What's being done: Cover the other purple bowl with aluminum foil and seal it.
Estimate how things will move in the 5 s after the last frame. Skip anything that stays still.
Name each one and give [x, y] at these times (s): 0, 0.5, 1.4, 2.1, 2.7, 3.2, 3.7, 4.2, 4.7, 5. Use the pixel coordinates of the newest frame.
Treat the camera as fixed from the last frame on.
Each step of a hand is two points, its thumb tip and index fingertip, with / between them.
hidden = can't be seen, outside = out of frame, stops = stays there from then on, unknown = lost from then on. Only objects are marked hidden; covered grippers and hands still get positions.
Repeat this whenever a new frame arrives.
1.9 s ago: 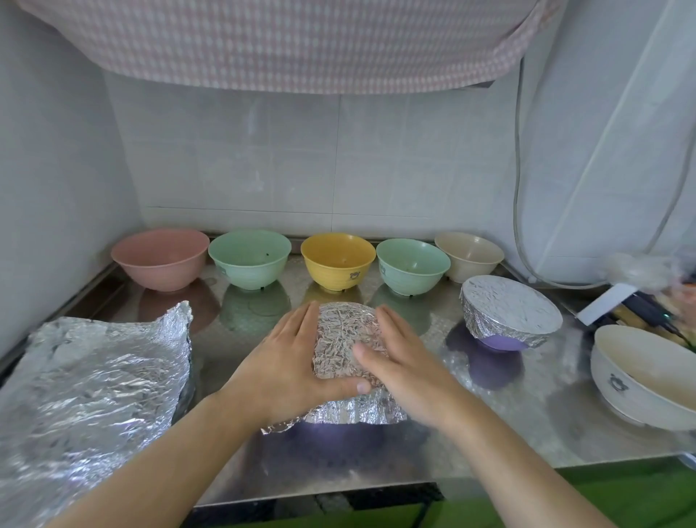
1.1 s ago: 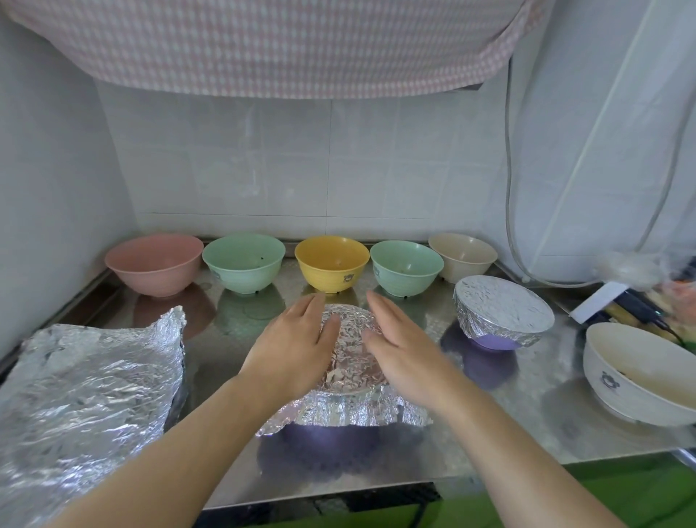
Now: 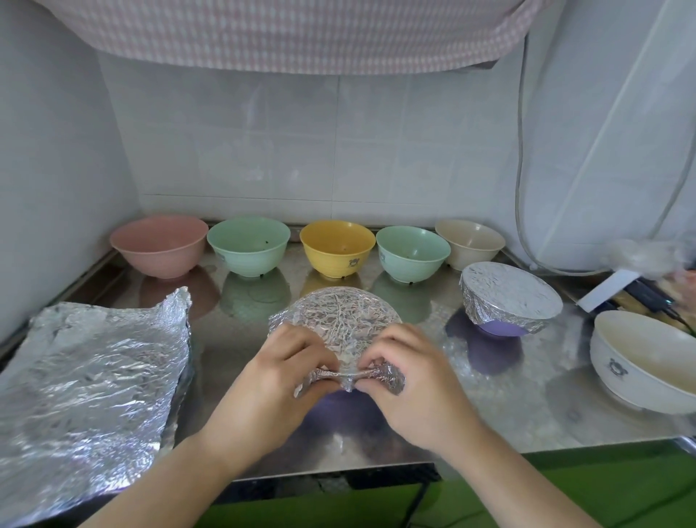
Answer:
purple bowl: [340, 357] [340, 355] [333, 349] [328, 348] [314, 347] [311, 347] [311, 346] [310, 346] [306, 345] [304, 345]
crinkled aluminum foil sheet: [340, 333] [340, 331] [334, 324] [329, 323] [315, 321] [311, 322] [312, 322] [309, 319] stops
left hand: [338, 382]/[335, 370] [333, 379]/[327, 370] [330, 376]/[326, 367] [324, 373]/[316, 364] [321, 373]/[315, 365] [322, 372]/[318, 369] [315, 374]/[312, 366] [320, 375]/[318, 365] [310, 370]/[303, 368] [294, 370]/[294, 363]
right hand: [356, 380]/[366, 371] [351, 375]/[371, 368] [347, 373]/[363, 366] [357, 366]/[364, 360] [337, 371]/[341, 363] [332, 353]/[338, 361] [331, 368]/[339, 359] [333, 384]/[341, 357] [319, 360]/[326, 358] [335, 354]/[335, 359]

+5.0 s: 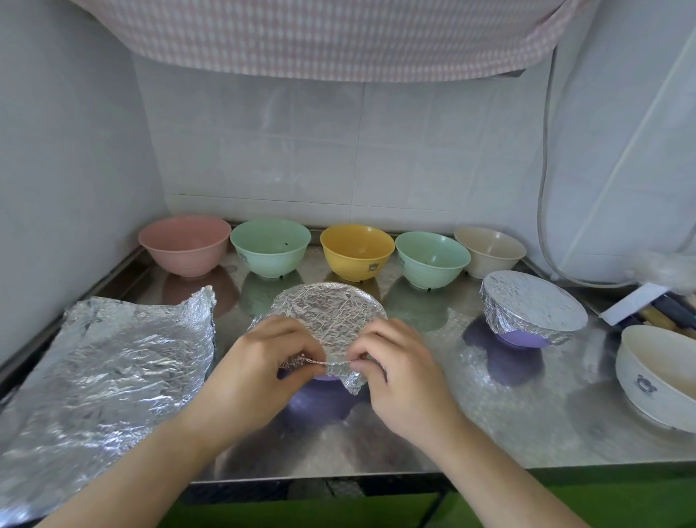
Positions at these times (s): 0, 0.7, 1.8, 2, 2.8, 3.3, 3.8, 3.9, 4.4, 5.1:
left hand: [319, 373]/[320, 365] [323, 373]/[320, 365] [324, 373]/[321, 367] [325, 373]/[321, 365] [335, 375]/[328, 367] [332, 374]/[330, 366] [324, 372]/[320, 362] [320, 370]/[316, 362] [324, 373]/[320, 366] [314, 377]/[311, 369]
right hand: [359, 358]/[359, 364] [368, 360]/[365, 365] [341, 365]/[344, 368] [351, 363]/[354, 369] [346, 365]/[349, 367] [343, 366]/[349, 364] [355, 359]/[360, 364] [358, 361]/[363, 362] [339, 370]/[345, 366] [347, 369]/[353, 369]

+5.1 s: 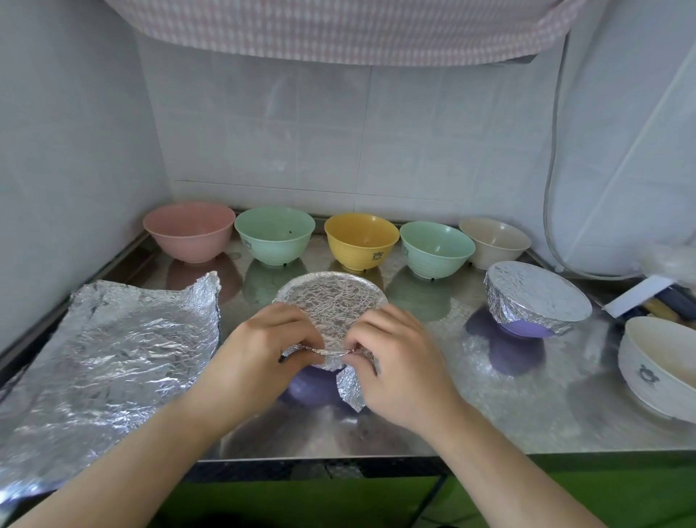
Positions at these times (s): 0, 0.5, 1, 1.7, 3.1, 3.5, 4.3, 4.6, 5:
left hand: [319, 361]/[316, 352] [325, 359]/[322, 355] [309, 357]/[312, 350] [353, 357]/[358, 347] [330, 360]/[336, 352] [341, 359]/[336, 345] [346, 351]/[344, 346] stops
right hand: [351, 354]/[357, 354] [340, 354]/[351, 355] [356, 358]/[373, 330] [383, 362]/[385, 361] [384, 344]/[375, 332] [348, 348]/[354, 345] [345, 366]/[380, 335] [360, 357]/[366, 352] [369, 353]/[370, 362]

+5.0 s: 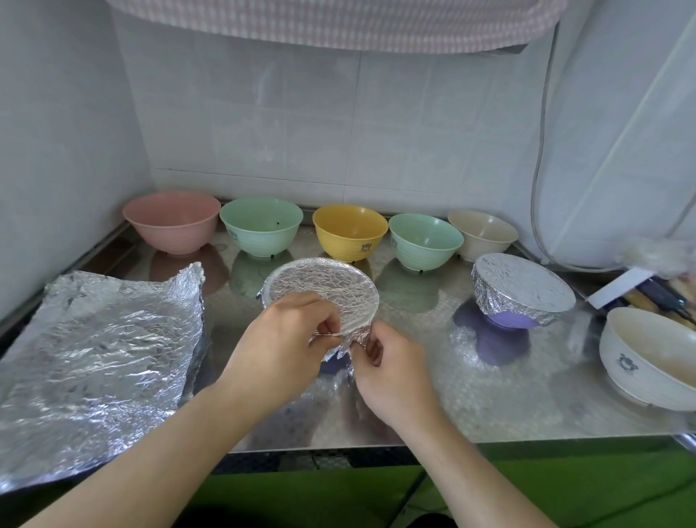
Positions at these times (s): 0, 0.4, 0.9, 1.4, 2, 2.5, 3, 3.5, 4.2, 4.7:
left hand: [336, 341]/[332, 336] [337, 344]/[333, 337] [332, 345]/[330, 339] [335, 349]/[330, 344] [337, 352]/[323, 340] [338, 353]/[324, 343] [341, 357]/[327, 345] [304, 363]/[298, 329] [335, 362]/[286, 283] [313, 355]/[262, 269]
right hand: [356, 344]/[357, 353] [356, 352]/[347, 362] [348, 373]/[335, 373] [361, 344]/[350, 368] [358, 338]/[364, 335] [335, 369]/[363, 334] [336, 372]/[359, 332] [334, 364]/[357, 334] [343, 361]/[365, 303] [374, 333]/[381, 298]

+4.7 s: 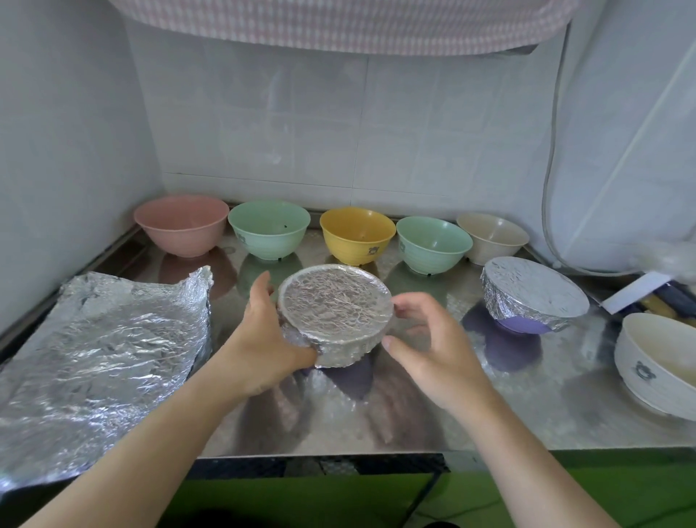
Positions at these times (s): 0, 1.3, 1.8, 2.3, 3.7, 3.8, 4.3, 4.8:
left hand: [320, 360]/[269, 272] [344, 341]/[337, 340] [352, 353]/[349, 332] [349, 343]/[346, 338] [347, 343]/[346, 340] [346, 345]/[345, 340] [342, 354]/[344, 349] [378, 367]/[290, 276]
right hand: [381, 337]/[389, 302] [369, 333]/[365, 337] [368, 344]/[388, 327] [367, 343]/[377, 344] [420, 350]/[400, 334] [413, 339]/[421, 300] [379, 360]/[374, 319] [381, 362]/[373, 304]

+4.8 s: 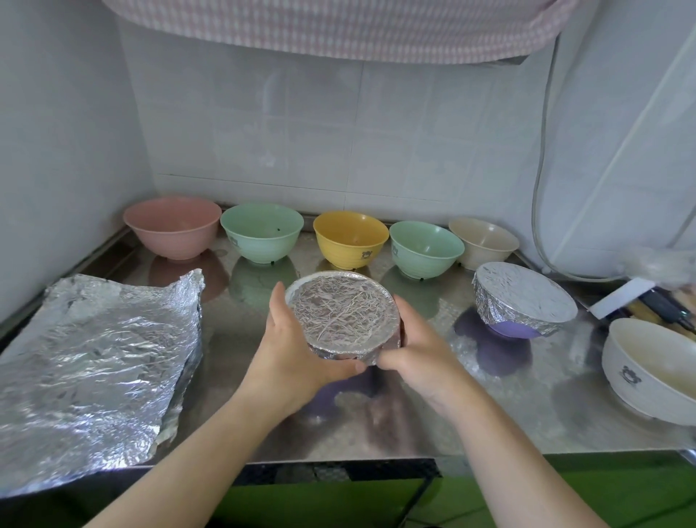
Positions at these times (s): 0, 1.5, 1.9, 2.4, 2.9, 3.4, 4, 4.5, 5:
purple bowl: [343, 331] [352, 341] stops
crinkled aluminum foil sheet: [343, 314] [352, 323] stops
left hand: [371, 372]/[283, 280] [344, 389]/[322, 298] [344, 390]/[323, 302] [359, 399]/[324, 299] [366, 398]/[303, 275] [373, 390]/[302, 276] [369, 407]/[293, 279] [309, 301]/[298, 287] [328, 298]/[295, 284]
right hand: [373, 367]/[366, 308] [369, 389]/[379, 315] [367, 392]/[379, 310] [356, 391]/[378, 315] [352, 394]/[392, 303] [344, 385]/[411, 291] [362, 367]/[408, 297] [405, 306]/[381, 304] [402, 280]/[391, 276]

